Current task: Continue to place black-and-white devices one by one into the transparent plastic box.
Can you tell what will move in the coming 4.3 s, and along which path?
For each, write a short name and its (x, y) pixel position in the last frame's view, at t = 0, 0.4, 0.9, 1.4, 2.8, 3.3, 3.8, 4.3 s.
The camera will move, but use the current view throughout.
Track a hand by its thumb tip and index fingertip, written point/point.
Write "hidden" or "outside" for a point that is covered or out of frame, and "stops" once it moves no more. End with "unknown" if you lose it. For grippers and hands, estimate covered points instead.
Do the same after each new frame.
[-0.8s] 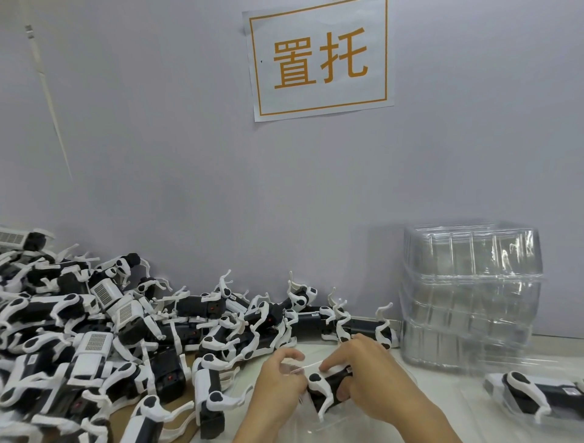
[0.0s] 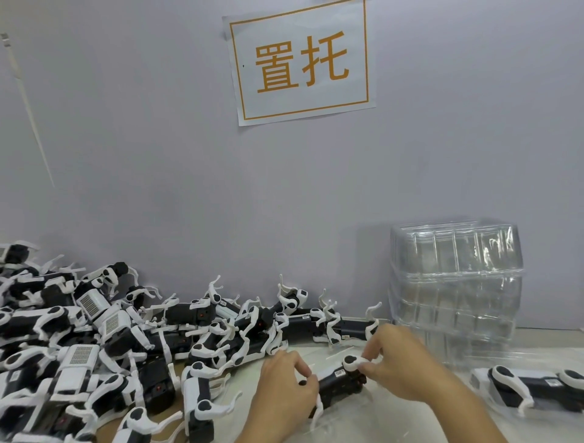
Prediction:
black-and-white robot dog device: (336, 384) (333, 382) (334, 383) (324, 384) (329, 381) (334, 378) (333, 379) (322, 342)
transparent plastic tray: (339, 396) (339, 396) (339, 396) (325, 394) (328, 393) (334, 385) (336, 386) (334, 342)
left hand: (312, 365)/(309, 370) (315, 364)/(309, 370) (316, 364)/(311, 368) (282, 349)/(294, 354) (283, 383)/(288, 363) (352, 383)/(335, 361) (355, 424)/(333, 362) (333, 381)/(319, 321)
right hand: (350, 356)/(357, 362) (345, 359)/(353, 357) (346, 359)/(353, 361) (300, 365)/(297, 346) (343, 357)/(340, 335) (342, 355)/(345, 329) (338, 357)/(344, 333) (403, 314)/(384, 317)

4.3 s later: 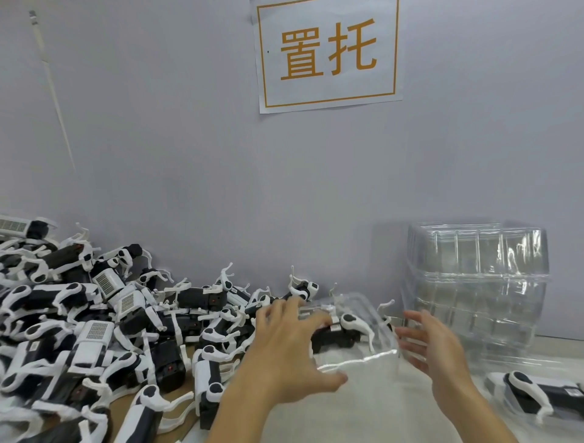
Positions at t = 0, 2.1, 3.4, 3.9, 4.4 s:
black-and-white robot dog device: (336, 335) (284, 274) (353, 369) (353, 389) (353, 389)
transparent plastic tray: (349, 336) (279, 278) (355, 376) (352, 396) (352, 396)
left hand: (346, 374)/(333, 313) (233, 279)/(277, 274) (375, 419)/(359, 338) (316, 341)/(293, 342) (325, 343)/(324, 354)
right hand: (418, 313)/(399, 315) (406, 311)/(378, 313) (365, 351)/(361, 320) (371, 349)/(369, 320) (393, 292)/(384, 277)

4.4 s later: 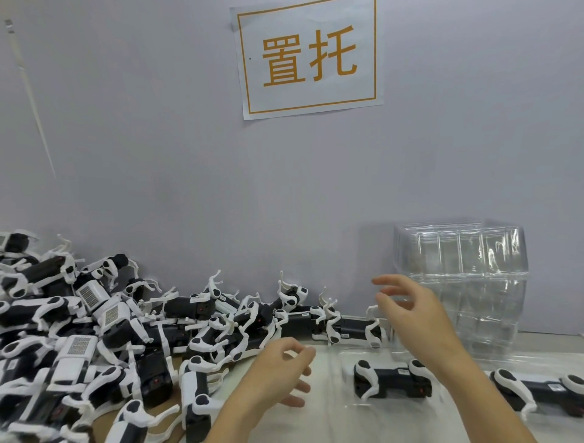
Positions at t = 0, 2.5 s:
left hand: (313, 348)/(312, 359) (402, 359)/(418, 364)
right hand: (378, 294)/(369, 280) (351, 339)/(335, 341)

